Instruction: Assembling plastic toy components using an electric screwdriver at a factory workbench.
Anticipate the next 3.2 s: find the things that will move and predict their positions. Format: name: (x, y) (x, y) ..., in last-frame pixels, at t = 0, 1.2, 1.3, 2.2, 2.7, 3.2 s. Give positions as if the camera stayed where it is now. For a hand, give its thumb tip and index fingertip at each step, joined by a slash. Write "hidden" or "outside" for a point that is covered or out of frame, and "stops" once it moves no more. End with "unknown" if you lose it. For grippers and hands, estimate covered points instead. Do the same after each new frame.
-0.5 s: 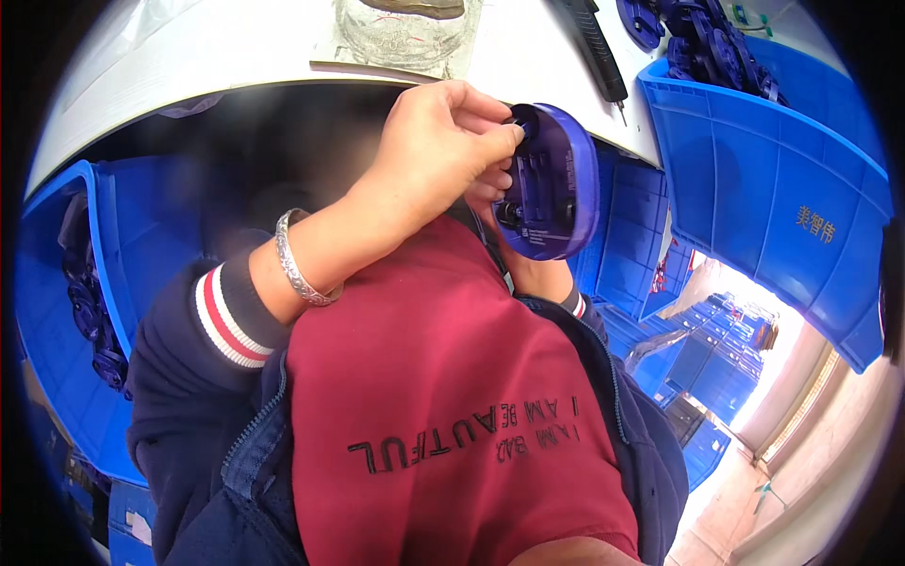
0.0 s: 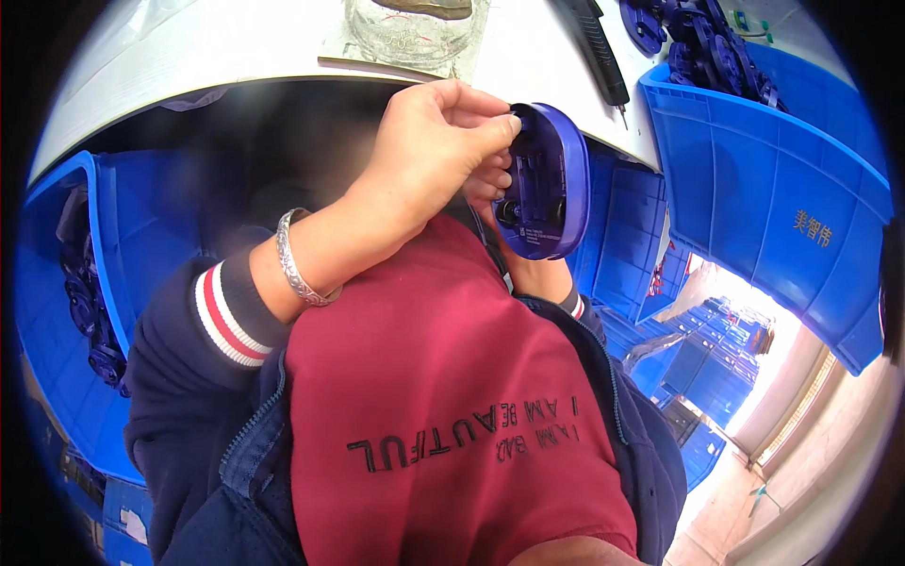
round purple toy base with wheels: (542, 181) (502, 129) (497, 126) (463, 105) (425, 142) (444, 88)
left hand: (515, 122)/(503, 117) (441, 180)/(494, 161) (441, 179)/(487, 161) (420, 148)/(463, 134) (385, 158)/(422, 128) (384, 132)/(438, 103)
right hand: (521, 123)/(500, 131) (491, 227)/(515, 208) (480, 232)/(507, 220) (468, 206)/(497, 177) (465, 152)/(457, 116) (482, 158)/(492, 130)

